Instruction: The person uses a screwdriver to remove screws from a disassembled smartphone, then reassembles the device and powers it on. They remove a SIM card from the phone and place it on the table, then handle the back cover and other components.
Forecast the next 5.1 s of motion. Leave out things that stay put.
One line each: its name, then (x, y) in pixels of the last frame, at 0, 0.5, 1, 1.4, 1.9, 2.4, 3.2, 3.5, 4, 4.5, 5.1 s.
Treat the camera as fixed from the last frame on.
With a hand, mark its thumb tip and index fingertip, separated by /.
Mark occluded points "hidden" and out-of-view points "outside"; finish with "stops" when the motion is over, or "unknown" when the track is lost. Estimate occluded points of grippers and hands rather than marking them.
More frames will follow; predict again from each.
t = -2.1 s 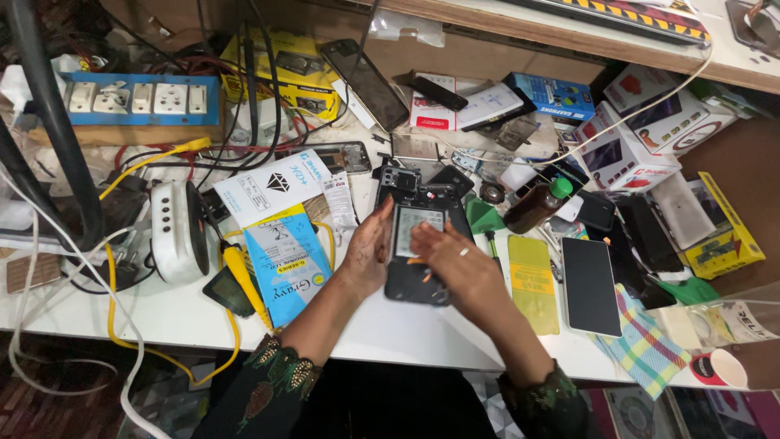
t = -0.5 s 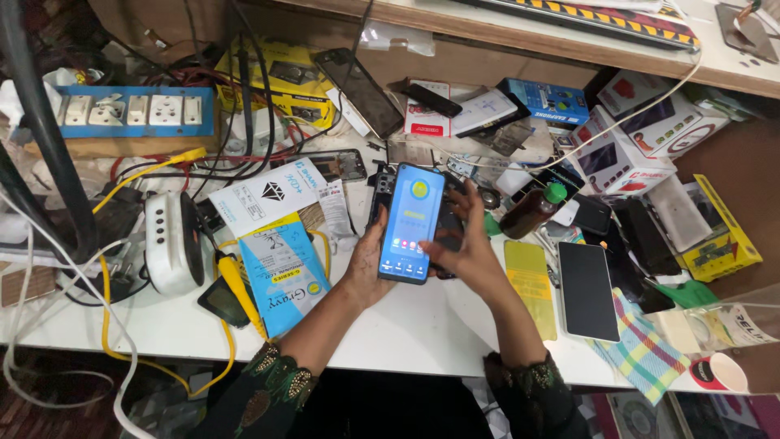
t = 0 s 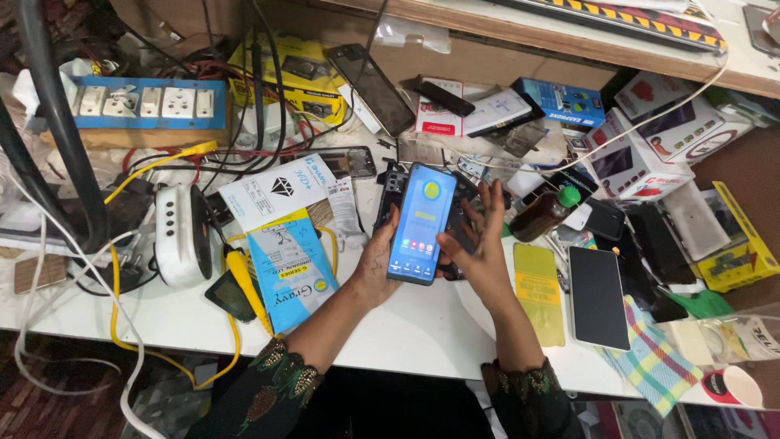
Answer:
left hand: (389, 207)/(435, 222) (390, 207)/(437, 221) (390, 209)/(436, 216) (391, 208)/(436, 216) (393, 207)/(438, 218) (394, 208)/(437, 219) (395, 206)/(438, 218) (394, 206)/(437, 218) (383, 204)/(430, 210) (376, 204)/(422, 207) (379, 204)/(422, 205)
right hand: (437, 237)/(500, 177) (445, 234)/(476, 194) (470, 225)/(470, 212) (468, 232)/(465, 214) (473, 233)/(466, 215) (476, 234)/(469, 219) (477, 236)/(469, 219) (478, 234)/(471, 219) (526, 226)/(525, 218) (504, 221)/(501, 213) (461, 230)/(457, 218)

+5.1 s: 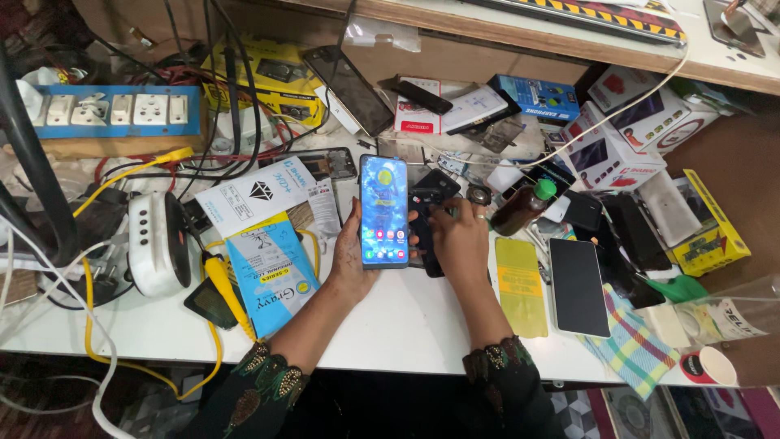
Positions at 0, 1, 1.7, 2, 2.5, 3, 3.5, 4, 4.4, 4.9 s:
right hand: (437, 222)/(432, 210) (430, 235)/(434, 227) (432, 231)/(431, 220) (431, 226)/(432, 218) (435, 220)/(431, 216) (436, 217)/(432, 209) (468, 295)/(466, 291) (450, 257)/(449, 248) (426, 245)/(423, 242) (453, 237)/(454, 232)

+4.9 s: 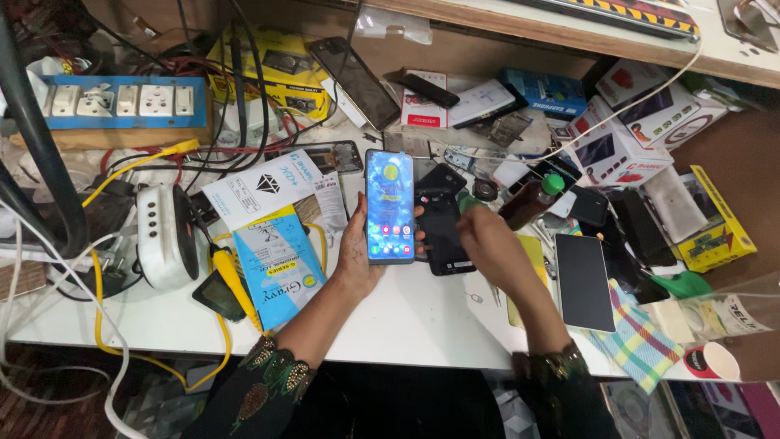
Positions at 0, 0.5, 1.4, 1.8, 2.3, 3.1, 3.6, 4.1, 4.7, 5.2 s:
smartphone with blue screen and open back: (390, 206) (389, 205) (385, 206) (380, 201) (384, 201) (407, 220) (360, 181) (410, 191) (393, 207) (398, 211)
SIM tray with red and white SIM card: (425, 199) (425, 199) (432, 199) (430, 196) (434, 196) (460, 225) (468, 256) (477, 255) (479, 261) (480, 261)
left hand: (357, 195)/(403, 195) (356, 195)/(403, 195) (352, 198)/(396, 194) (355, 194)/(390, 188) (360, 194)/(396, 191) (405, 214)/(421, 210) (369, 191)/(366, 169) (368, 218)/(398, 186) (385, 225)/(409, 205) (371, 226)/(413, 206)
right hand: (463, 233)/(464, 228) (447, 300)/(450, 294) (446, 202)/(441, 191) (446, 199)/(442, 190) (450, 203)/(448, 191) (472, 236)/(476, 227) (479, 271)/(481, 261) stops

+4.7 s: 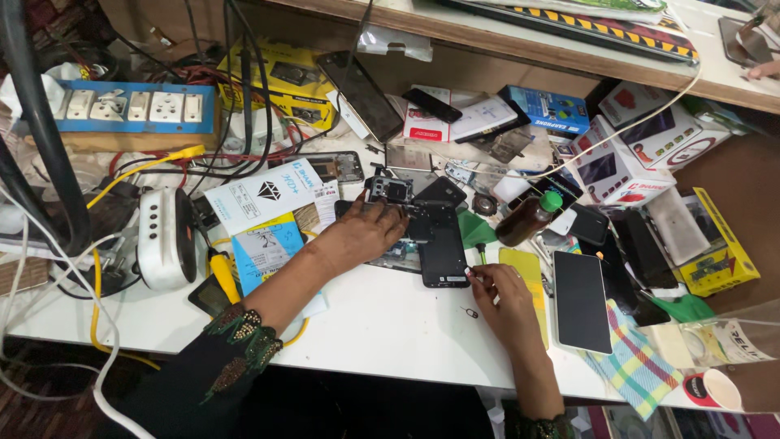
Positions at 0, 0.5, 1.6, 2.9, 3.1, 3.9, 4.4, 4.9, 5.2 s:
SIM tray with red and white SIM card: (469, 273) (470, 273) (464, 260) (443, 249) stops
left hand: (379, 235)/(404, 215) (365, 236)/(408, 217) (416, 250)/(431, 226) (429, 252)/(439, 242) (430, 253)/(438, 243) (428, 252)/(433, 246) stops
right hand: (471, 282)/(476, 273) (472, 284)/(478, 273) (467, 269)/(472, 260) (453, 261)/(454, 246) (453, 262)/(452, 247) (455, 267)/(455, 240) (455, 265)/(453, 243) (451, 265)/(449, 245) (447, 264)/(443, 247)

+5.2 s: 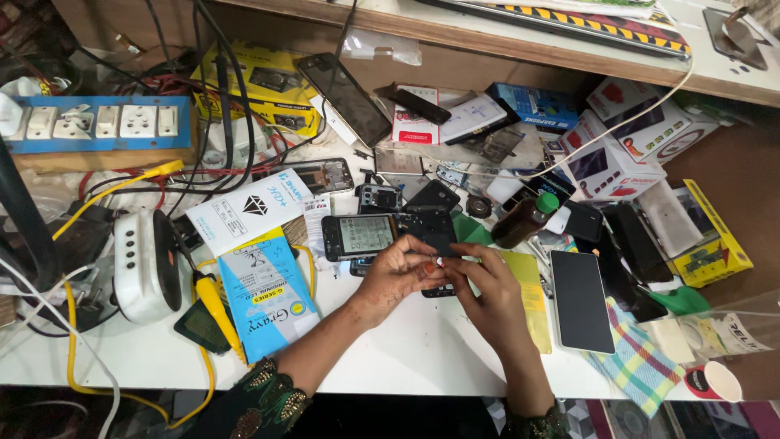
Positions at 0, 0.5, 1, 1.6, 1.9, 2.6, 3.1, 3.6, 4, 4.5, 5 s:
right hand: (452, 276)/(447, 259) (444, 273)/(443, 260) (446, 275)/(441, 262) (458, 281)/(461, 244) (456, 276)/(454, 255) (459, 275)/(457, 254) (457, 274)/(456, 255) stops

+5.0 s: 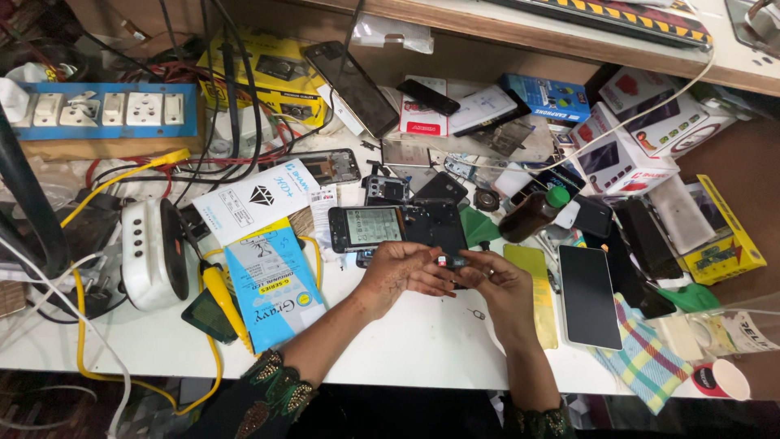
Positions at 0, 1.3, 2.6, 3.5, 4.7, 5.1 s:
SIM tray with red and white SIM card: (447, 261) (445, 261) (443, 261) (443, 262) (477, 278) (474, 287)
left hand: (429, 248)/(441, 259) (447, 275)/(449, 252) (446, 273)/(448, 256) (447, 271)/(449, 252) (416, 248)/(404, 258) (424, 247)/(415, 250)
right hand: (463, 271)/(461, 254) (461, 270)/(460, 254) (473, 264)/(465, 254) (468, 263)/(463, 256) (500, 281)/(495, 278) (497, 292)/(492, 286)

